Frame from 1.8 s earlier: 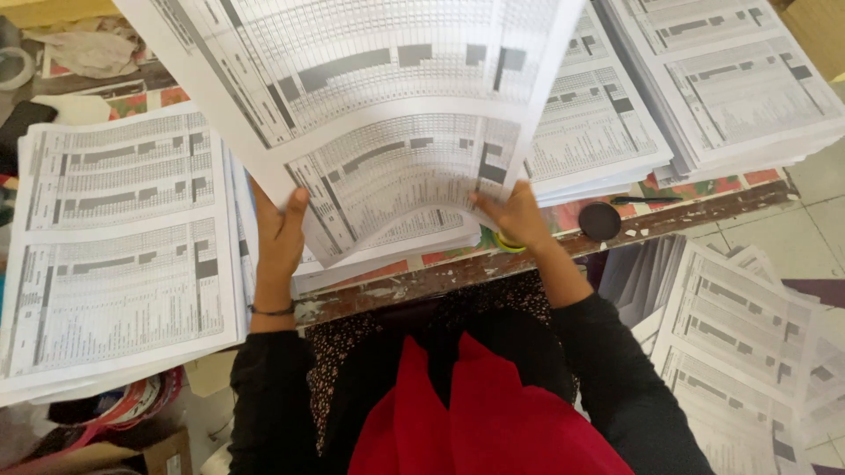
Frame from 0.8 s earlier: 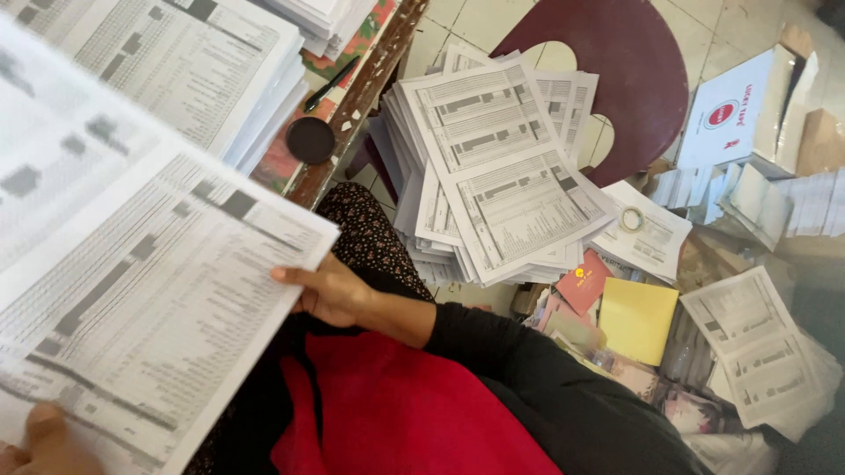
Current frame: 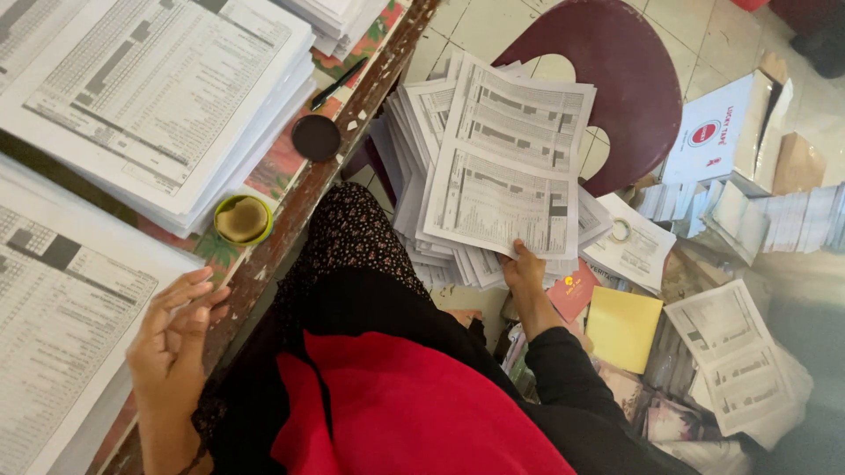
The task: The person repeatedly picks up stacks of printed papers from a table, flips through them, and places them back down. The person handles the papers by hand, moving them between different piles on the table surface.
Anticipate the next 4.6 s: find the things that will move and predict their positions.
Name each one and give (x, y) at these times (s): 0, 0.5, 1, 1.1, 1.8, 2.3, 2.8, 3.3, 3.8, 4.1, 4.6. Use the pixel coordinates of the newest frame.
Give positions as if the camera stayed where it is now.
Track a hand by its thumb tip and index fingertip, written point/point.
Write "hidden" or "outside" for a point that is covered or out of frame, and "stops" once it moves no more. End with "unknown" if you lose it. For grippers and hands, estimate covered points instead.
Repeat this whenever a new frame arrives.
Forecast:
set of printed forms: (512, 161) (490, 168) stops
set of printed forms: hidden hidden hidden hidden outside (178, 70) (27, 237) (3, 211) outside outside (40, 416)
left hand: (202, 311)/(206, 290) (206, 306)/(203, 286) (268, 270)/(246, 233) (267, 270)/(245, 234) (215, 221)/(176, 187) (178, 245)/(128, 225) outside outside (86, 455)/(7, 429) (152, 442)/(141, 432) outside
right hand: (515, 239)/(535, 233) (465, 245)/(466, 243) (271, 234)/(248, 225) (270, 219)/(253, 212) outside (214, 196)/(189, 189) (94, 416)/(39, 409) outside/(7, 257) outside (4, 438)/(11, 427) outside

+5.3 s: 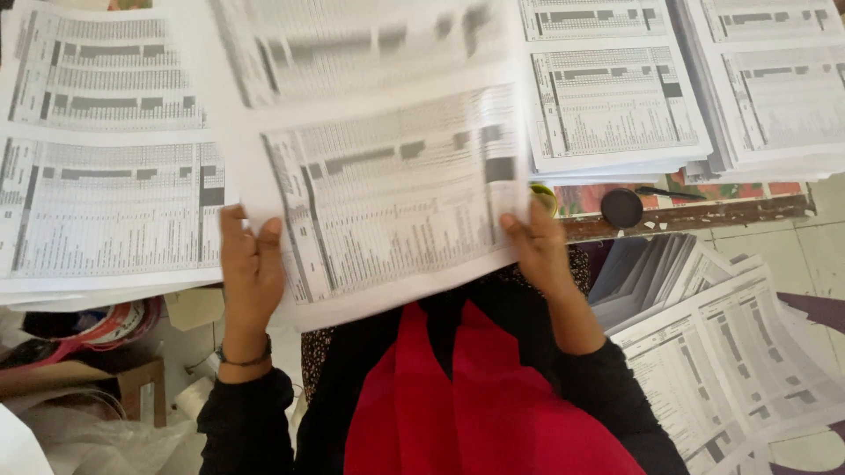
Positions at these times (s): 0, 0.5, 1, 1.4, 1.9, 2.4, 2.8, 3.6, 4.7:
set of printed forms: (370, 119) (442, 23) (447, 45) (391, 55) (581, 159) (804, 393) (720, 356) stops
left hand: (271, 223)/(263, 210) (311, 56)/outside (322, 102)/(272, 52) (325, 156)/(281, 133) (518, 214)/(521, 195) (550, 248)/(565, 244) (516, 209)/(524, 203) (508, 244)/(523, 216) (514, 192)/(517, 158)
right hand: (498, 216)/(498, 204) (564, 99)/(567, 88) (536, 123)/(529, 117) (543, 187)/(541, 182) (613, 303)/(621, 287) (729, 470)/outside outside (562, 213)/(570, 201) (556, 182)/(548, 167)

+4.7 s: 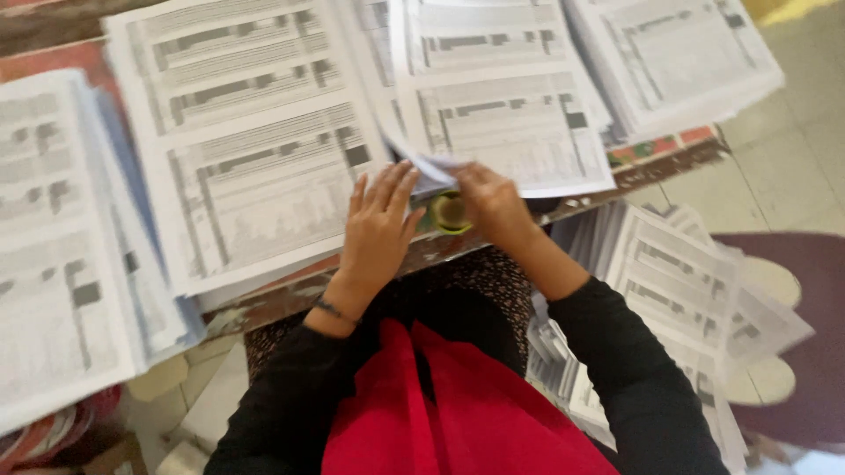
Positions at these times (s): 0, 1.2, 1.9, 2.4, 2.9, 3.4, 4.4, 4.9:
set of printed forms: (495, 79) (377, 97) (270, 196) (258, 240) (253, 238) (210, 159) (223, 93) (300, 231)
left hand: (420, 211)/(411, 177) (63, 410)/(61, 382) (204, 329)/(205, 315) (191, 314)/(202, 313) (202, 319)/(192, 304) (66, 245)/outside (121, 207)/(148, 193) (221, 272)/(208, 241)
right hand: (462, 188)/(450, 175) (411, 126)/(423, 120) (272, 313)/(271, 317) (350, 286)/(348, 274) (393, 260)/(394, 250) (375, 174)/(372, 150) (355, 143)/(352, 156) (431, 235)/(420, 216)

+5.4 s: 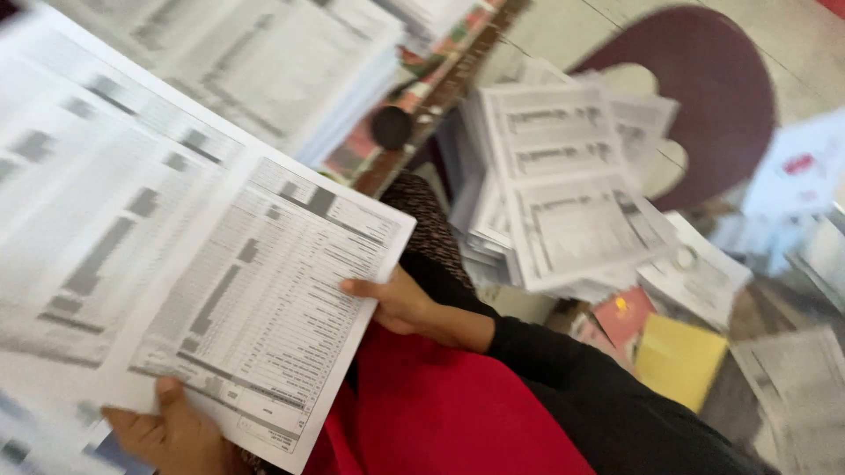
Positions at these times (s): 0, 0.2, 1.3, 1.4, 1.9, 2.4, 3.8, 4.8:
set of printed forms: (185, 244) (242, 200) (578, 165) stops
set of printed forms: hidden hidden hidden hidden hidden outside (65, 291) outside
left hand: (170, 371)/(115, 358) (232, 330)/(169, 302) (343, 252)/(328, 222) (346, 242)/(328, 207) (329, 252)/(321, 218) (324, 209)/(308, 180) (142, 411)/(119, 406) (252, 301)/(205, 279)
right hand: (347, 287)/(335, 254) (398, 251)/(396, 226) (434, 245)/(432, 233) (384, 235)/(370, 211) (353, 180)/(336, 161) (447, 22)/(432, 12) (180, 388)/(151, 380) (102, 109)/(125, 93)

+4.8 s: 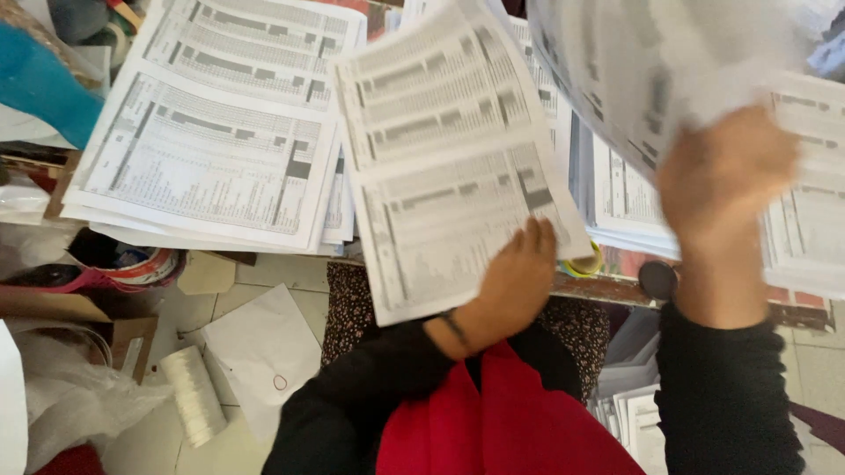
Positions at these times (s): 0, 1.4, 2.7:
set of printed forms: (660, 73) (483, 172) (565, 88)
left hand: (536, 259)/(543, 221) (394, 234)/(353, 205) (478, 91)/(474, 82)
right hand: (700, 131)/(708, 135) (561, 267)/(563, 251) (633, 153)/(626, 154)

